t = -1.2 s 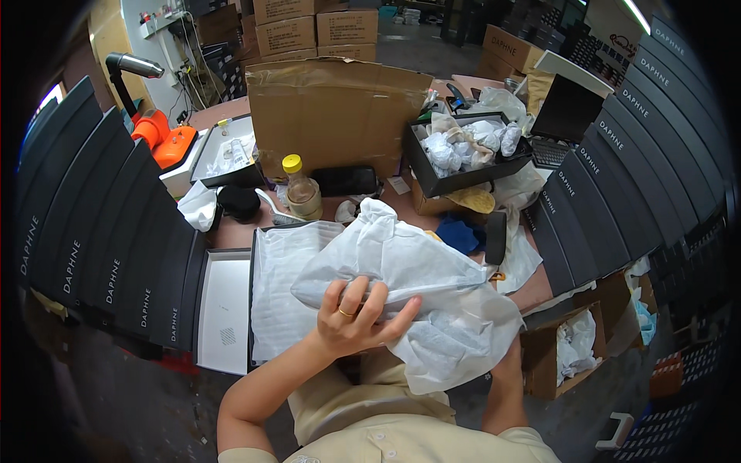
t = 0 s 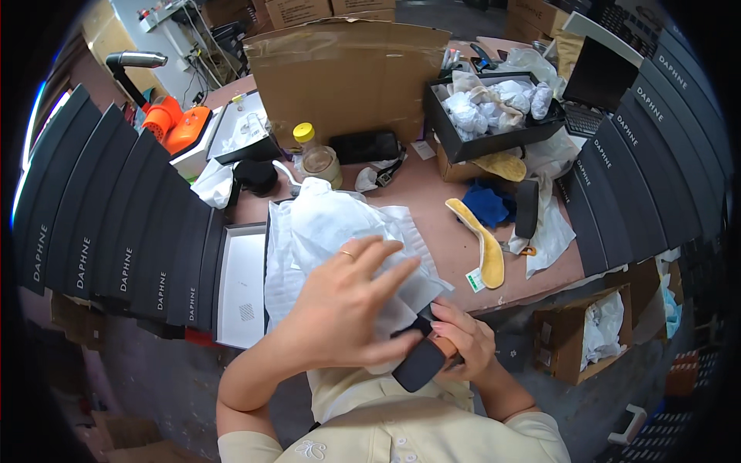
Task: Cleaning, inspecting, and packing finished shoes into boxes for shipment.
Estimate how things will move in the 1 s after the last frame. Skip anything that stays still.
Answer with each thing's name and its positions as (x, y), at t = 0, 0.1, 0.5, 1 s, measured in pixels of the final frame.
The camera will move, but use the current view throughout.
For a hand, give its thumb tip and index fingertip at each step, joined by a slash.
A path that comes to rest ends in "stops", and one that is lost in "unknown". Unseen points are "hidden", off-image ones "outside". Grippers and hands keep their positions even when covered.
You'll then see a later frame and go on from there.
white fabric shoe bag: (347, 243) (344, 242) (336, 236) (363, 270)
black block-heel shoe: (426, 345) (419, 342) (395, 319) (441, 342)
left hand: (402, 326)/(412, 266) (393, 323)/(412, 280) (341, 272)/(347, 247) (398, 342)/(407, 319)
right hand: (415, 364)/(438, 323) (412, 361)/(432, 322) (404, 354)/(428, 320) (407, 348)/(440, 302)

